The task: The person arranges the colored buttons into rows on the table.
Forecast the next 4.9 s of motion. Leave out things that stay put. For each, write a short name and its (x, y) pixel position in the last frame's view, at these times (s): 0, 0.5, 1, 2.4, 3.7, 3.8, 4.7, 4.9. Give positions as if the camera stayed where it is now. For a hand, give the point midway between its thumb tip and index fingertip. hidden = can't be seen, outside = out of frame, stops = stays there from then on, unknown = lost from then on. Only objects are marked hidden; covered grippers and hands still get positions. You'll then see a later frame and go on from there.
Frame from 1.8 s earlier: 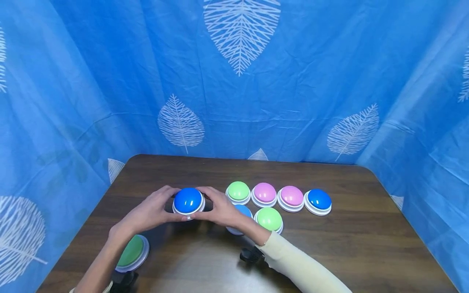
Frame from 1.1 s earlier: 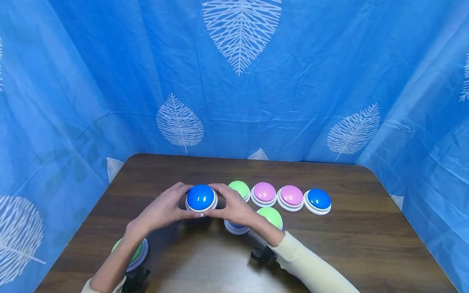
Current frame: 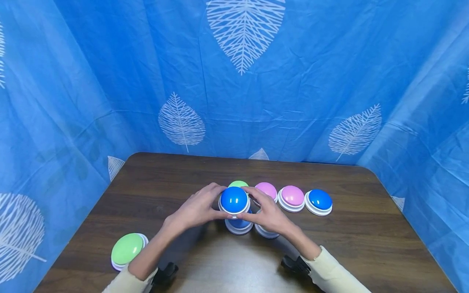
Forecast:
dark blue button with white base: (234, 201) (247, 205) (260, 208) (292, 219) (301, 226) stops
left hand: (232, 205) (244, 207) (258, 210) (290, 220) (298, 227) stops
right hand: (240, 203) (252, 206) (266, 210) (297, 221) (306, 228) stops

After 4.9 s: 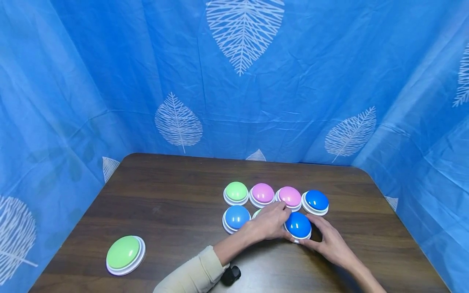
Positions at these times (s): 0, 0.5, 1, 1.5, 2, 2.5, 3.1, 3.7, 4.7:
left hand: (295, 229) (295, 227) (294, 226) (285, 220) (253, 215) (215, 215) (175, 223) (140, 235) (119, 259)
right hand: (303, 228) (302, 228) (302, 226) (297, 214) (264, 212) (225, 220) (193, 231) (167, 240) (141, 253)

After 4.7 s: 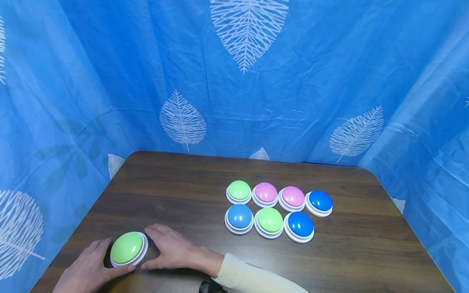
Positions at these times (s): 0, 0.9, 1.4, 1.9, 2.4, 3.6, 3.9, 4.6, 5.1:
green button with white base: (128, 249) (128, 249) (130, 246) (143, 233) (165, 218) (213, 207) (224, 205) (242, 206) (255, 209)
left hand: (122, 254) (124, 257) (127, 253) (142, 241) (163, 224) (210, 213) (220, 210) (239, 210) (253, 213)
right hand: (144, 248) (133, 252) (135, 246) (148, 233) (170, 218) (220, 207) (231, 206) (249, 208) (263, 210)

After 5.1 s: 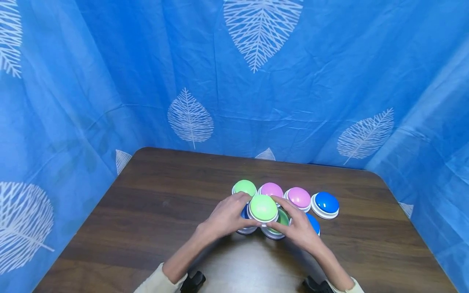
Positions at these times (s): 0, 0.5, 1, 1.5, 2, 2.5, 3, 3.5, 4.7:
green button with white base: (263, 209) (279, 213) (294, 215) (309, 217) (321, 223) (329, 226) (334, 227) (337, 229) (339, 231)
left hand: (260, 213) (275, 215) (289, 218) (303, 218) (316, 226) (324, 227) (326, 230) (330, 232) (331, 234)
right hand: (270, 210) (287, 215) (302, 217) (315, 218) (329, 224) (336, 227) (340, 230) (344, 233) (346, 235)

